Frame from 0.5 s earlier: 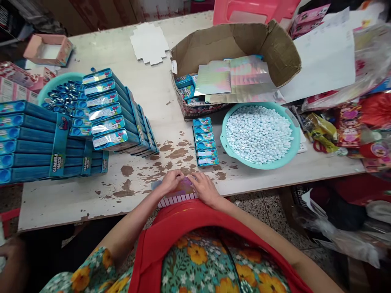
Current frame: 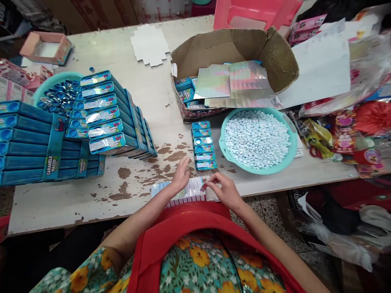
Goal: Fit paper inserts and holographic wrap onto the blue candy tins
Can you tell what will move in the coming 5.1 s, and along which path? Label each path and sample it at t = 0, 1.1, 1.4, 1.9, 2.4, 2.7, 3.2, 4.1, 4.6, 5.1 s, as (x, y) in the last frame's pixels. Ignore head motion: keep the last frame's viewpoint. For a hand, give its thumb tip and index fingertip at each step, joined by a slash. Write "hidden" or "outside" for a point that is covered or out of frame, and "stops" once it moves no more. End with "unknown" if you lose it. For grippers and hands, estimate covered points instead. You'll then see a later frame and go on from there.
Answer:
holographic sticker sheet: (182, 192) (182, 192) (182, 192) (182, 193) (171, 197) (172, 197) (181, 188) stops
holographic sticker strip: hidden hidden hidden hidden hidden (182, 186) (195, 170) (195, 129) (198, 138) (200, 139)
left hand: (188, 172)/(192, 158) (194, 149)/(194, 146) (192, 155)/(193, 148) (184, 185)/(181, 184) (176, 182)/(176, 186) (175, 181)/(177, 184) (193, 173)/(191, 178) (190, 132)/(192, 129) (192, 139)/(195, 135) (193, 141)/(194, 138)
right hand: (207, 183)/(209, 186) (208, 147)/(208, 147) (211, 151)/(208, 144) (200, 178)/(196, 170) (184, 190)/(179, 181) (186, 195)/(186, 193) (197, 168)/(198, 170) (209, 136)/(207, 135) (206, 132)/(204, 139) (209, 136)/(207, 138)

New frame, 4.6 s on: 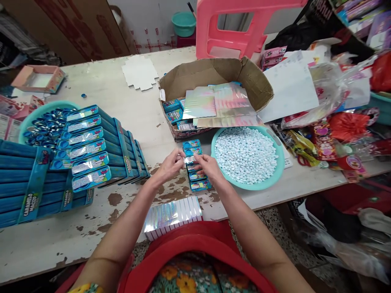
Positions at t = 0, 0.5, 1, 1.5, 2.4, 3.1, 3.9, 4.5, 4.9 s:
holographic sticker sheet: (173, 216) (173, 216) (173, 216) (165, 221) (164, 222) (171, 216) (168, 218) (164, 223) (163, 224)
holographic sticker strip: hidden hidden hidden hidden (172, 210) (188, 153) (193, 152) stops
left hand: (183, 162)/(185, 158) (185, 161)/(186, 158) (187, 180)/(189, 165) (168, 216)/(166, 214) (167, 202)/(168, 204) (183, 153)/(184, 150) (168, 211)/(166, 206) (161, 209)/(163, 211) (161, 206)/(161, 210)
right hand: (196, 154)/(195, 159) (200, 156)/(199, 157) (193, 167)/(193, 157) (176, 210)/(173, 202) (175, 213)/(175, 215) (195, 150)/(194, 151) (179, 192)/(175, 183) (174, 204)/(175, 203) (170, 212)/(166, 210)

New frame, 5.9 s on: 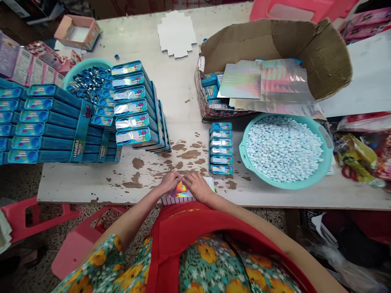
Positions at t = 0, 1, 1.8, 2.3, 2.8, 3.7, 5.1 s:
holographic sticker sheet: (182, 192) (192, 188) (192, 188) (192, 188) (185, 201) (201, 204) hidden
bundle of blue candy tins: (221, 148) (221, 148) (219, 148) (216, 157) (207, 162) (207, 149) (207, 149)
holographic sticker strip: hidden (210, 148) (218, 124) hidden hidden hidden hidden
left hand: (180, 178)/(179, 183) (209, 149)/(207, 153) (214, 127)/(209, 121) (207, 145)/(206, 138) (186, 182)/(184, 173) (197, 169)/(196, 163) (172, 193)/(173, 190)
right hand: (186, 185)/(182, 180) (217, 147)/(217, 150) (224, 124)/(232, 120) (218, 133)/(214, 137) (221, 168)/(215, 164) (215, 182)/(215, 171) (224, 187)/(222, 182)

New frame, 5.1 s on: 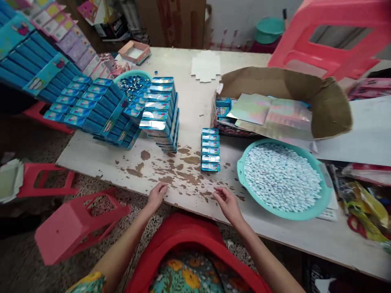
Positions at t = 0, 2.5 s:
left hand: (167, 188)/(168, 187) (102, 275)/(102, 271)
right hand: (215, 193)/(214, 189) (129, 206)/(134, 196)

